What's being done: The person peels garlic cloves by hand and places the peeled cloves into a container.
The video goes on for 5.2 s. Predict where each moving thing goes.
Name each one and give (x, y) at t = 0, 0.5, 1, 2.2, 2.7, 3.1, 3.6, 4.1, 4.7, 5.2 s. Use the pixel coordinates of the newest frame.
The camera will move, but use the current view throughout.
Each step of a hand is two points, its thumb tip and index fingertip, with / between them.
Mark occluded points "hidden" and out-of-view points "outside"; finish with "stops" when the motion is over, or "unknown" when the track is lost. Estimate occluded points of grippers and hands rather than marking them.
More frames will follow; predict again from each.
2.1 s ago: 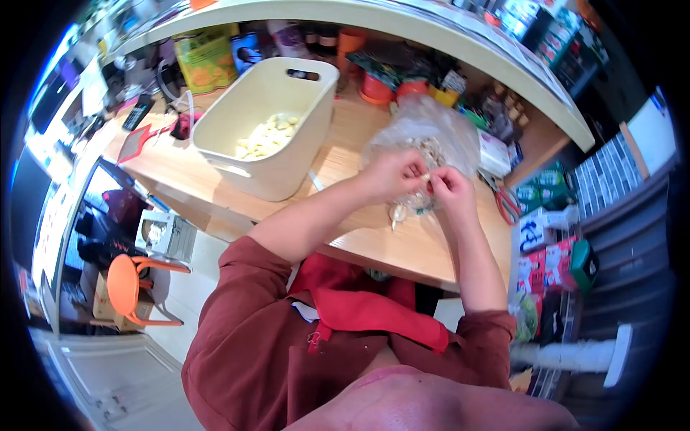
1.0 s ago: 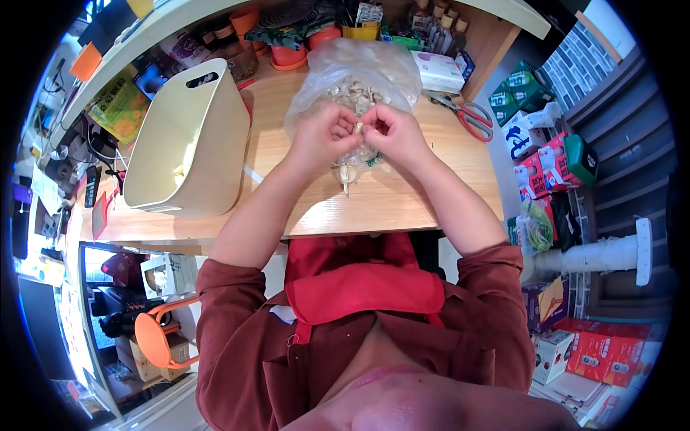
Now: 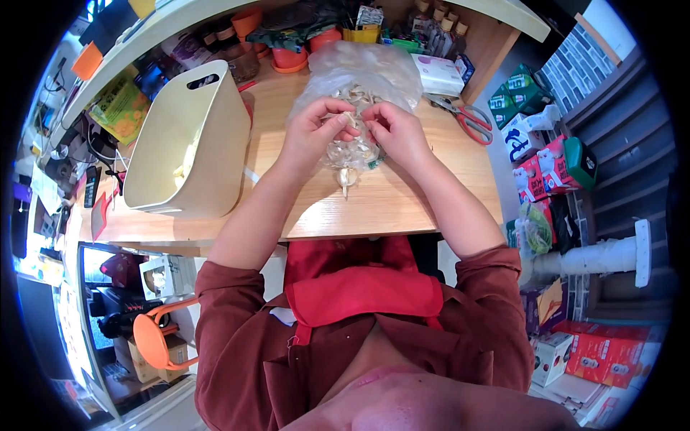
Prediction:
small garlic clove: (351, 117) (356, 131) (358, 134) (355, 128) (347, 122) (350, 125) (357, 122) (357, 125) stops
left hand: (346, 118)/(349, 109) (352, 127)/(352, 120) (355, 132)/(354, 126) (355, 132)/(352, 118) (353, 134)/(352, 123) (355, 131)/(354, 122) (352, 125)/(354, 115) (358, 134)/(360, 119) stops
right hand: (368, 120)/(366, 115) (364, 124)/(363, 124) (364, 132)/(363, 129) (373, 120)/(371, 117) (372, 121)/(367, 117) (361, 126)/(357, 123) (361, 128)/(361, 122) stops

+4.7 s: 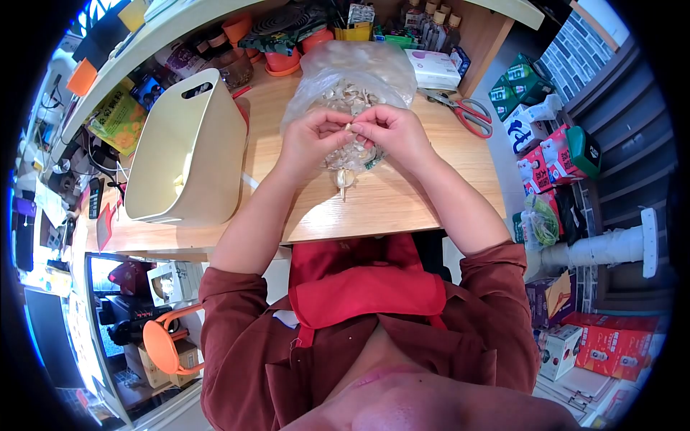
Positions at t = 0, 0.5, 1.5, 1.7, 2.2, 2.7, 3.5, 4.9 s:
small garlic clove: (348, 127) (349, 128) (351, 127) (348, 125) (340, 119) (348, 124) (338, 116) (348, 129)
left hand: (350, 135)/(349, 121) (350, 135)/(349, 123) (352, 136)/(348, 121) (349, 133)/(344, 118) (341, 126)/(334, 111) (350, 134)/(344, 116) (341, 122)/(336, 110) (347, 136)/(351, 122)

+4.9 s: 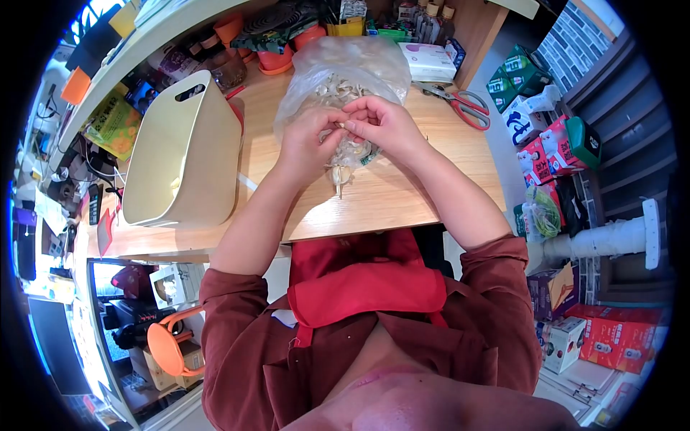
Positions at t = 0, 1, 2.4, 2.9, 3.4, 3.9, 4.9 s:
small garlic clove: (342, 125) (345, 127) (347, 124) (325, 108) (329, 118) (340, 118) (313, 110)
left hand: (341, 132)/(344, 118) (340, 132)/(345, 121) (341, 127)/(344, 117) (318, 104)/(323, 95) (321, 107)/(326, 109) (340, 121)/(340, 112) (310, 106)/(315, 103)

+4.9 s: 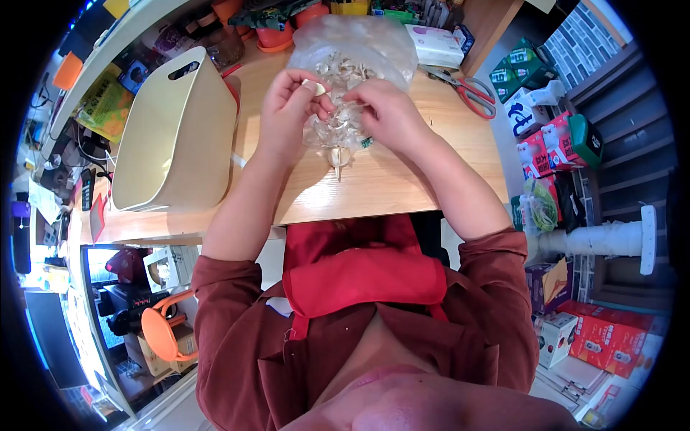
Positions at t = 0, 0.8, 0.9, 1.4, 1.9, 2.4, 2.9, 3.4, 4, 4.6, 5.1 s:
partial garlic bulb with stem: (339, 158) (346, 97) (341, 99) (347, 114) (340, 121) (337, 104) (336, 99) (343, 114) (345, 110) (327, 96) (351, 151)
left hand: (311, 84)/(316, 81) (344, 108)/(336, 88) (349, 111)/(341, 89) (356, 127)/(344, 104) (354, 137)/(346, 112) (348, 114)/(340, 97) (346, 106)/(337, 87) (353, 125)/(347, 103) (353, 120)/(345, 99) (334, 106)/(328, 86) (353, 160)/(356, 142)
right hand: (355, 112)/(347, 100) (350, 102)/(353, 91) (349, 102)/(351, 92) (345, 124)/(358, 114) (343, 120)/(359, 124) (347, 104)/(352, 114) (359, 86)/(354, 97) (348, 98)/(343, 118) (358, 93)/(343, 105) (359, 94)/(348, 87) (358, 98)/(351, 87)

